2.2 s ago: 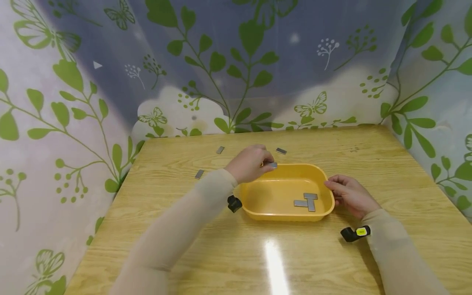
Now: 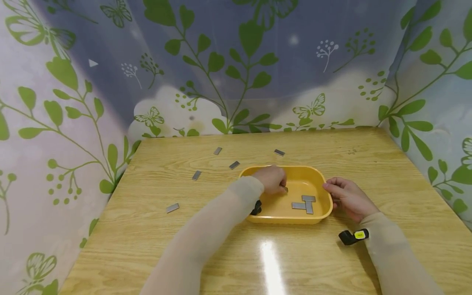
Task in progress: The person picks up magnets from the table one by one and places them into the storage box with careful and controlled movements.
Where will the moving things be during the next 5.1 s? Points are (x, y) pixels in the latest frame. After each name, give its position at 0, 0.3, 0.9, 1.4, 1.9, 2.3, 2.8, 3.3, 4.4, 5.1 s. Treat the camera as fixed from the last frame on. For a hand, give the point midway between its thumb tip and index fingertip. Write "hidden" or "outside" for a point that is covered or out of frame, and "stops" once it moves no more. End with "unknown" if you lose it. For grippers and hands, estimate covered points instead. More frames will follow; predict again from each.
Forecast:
small gray rectangular magnet: (285, 189) (285, 192) (291, 192) (291, 190) (290, 185) (294, 189) (297, 191) (298, 190) stops
left hand: (282, 189) (282, 190) (286, 191) (288, 189) (287, 186) (289, 189) (290, 190) (291, 190) (297, 188) (298, 168)

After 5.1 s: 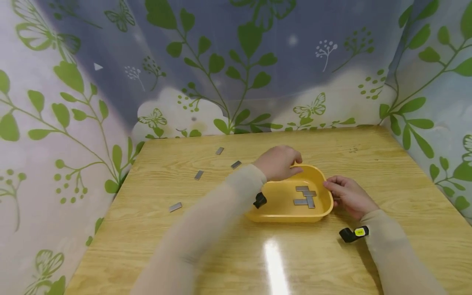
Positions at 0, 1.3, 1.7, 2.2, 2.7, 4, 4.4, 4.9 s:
small gray rectangular magnet: (176, 207) (176, 207) (176, 207) (176, 207) (176, 207) (177, 207) (184, 205) (194, 204)
left hand: (298, 167) (200, 179) (187, 186) (173, 198) (173, 209) (179, 205) (185, 203) (194, 202)

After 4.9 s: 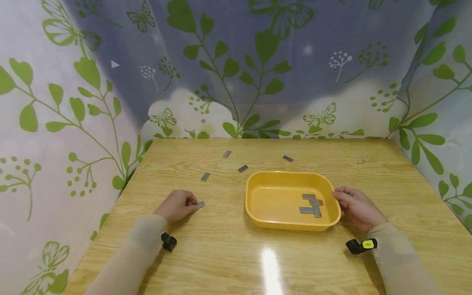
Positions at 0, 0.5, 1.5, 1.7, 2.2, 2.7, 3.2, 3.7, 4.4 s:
small gray rectangular magnet: (200, 205) (216, 205) (226, 200) (227, 201) stops
left hand: (200, 204) (216, 204) (225, 200) (227, 201) (230, 201) stops

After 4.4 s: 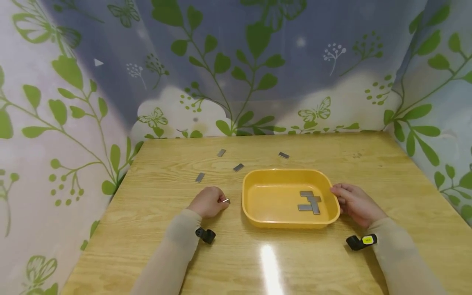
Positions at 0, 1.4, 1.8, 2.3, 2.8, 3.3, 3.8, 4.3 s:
small gray rectangular magnet: (226, 200) (221, 199) (220, 200) (222, 202) (228, 201) (230, 196) (231, 191) (250, 179)
left hand: (227, 202) (228, 198) (228, 200) (228, 202) (232, 200) (233, 194) (236, 190) (253, 181)

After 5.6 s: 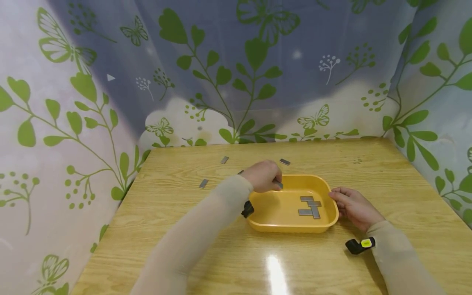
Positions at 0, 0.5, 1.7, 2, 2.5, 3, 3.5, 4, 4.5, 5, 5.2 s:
small gray rectangular magnet: (278, 185) (283, 194) (286, 199) (287, 200) (289, 201) (290, 202) (290, 206) stops
left hand: (278, 186) (280, 193) (283, 198) (282, 198) (286, 199) (285, 200) (287, 204) (287, 204) (286, 204) (290, 199) (289, 191)

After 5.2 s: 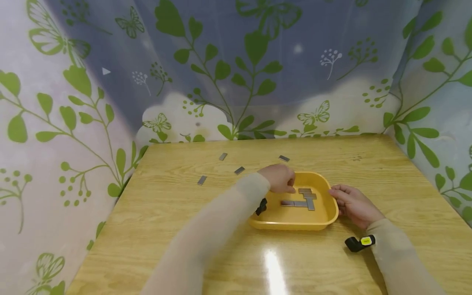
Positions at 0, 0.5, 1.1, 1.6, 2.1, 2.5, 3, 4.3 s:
small dark gray rectangular magnet: (240, 170) (240, 170) (240, 170) (240, 170) (239, 169) (240, 169) (237, 172) (232, 191)
left hand: (289, 188) (259, 163) (239, 163) (239, 167) (241, 169) (241, 170) (238, 173) (233, 192)

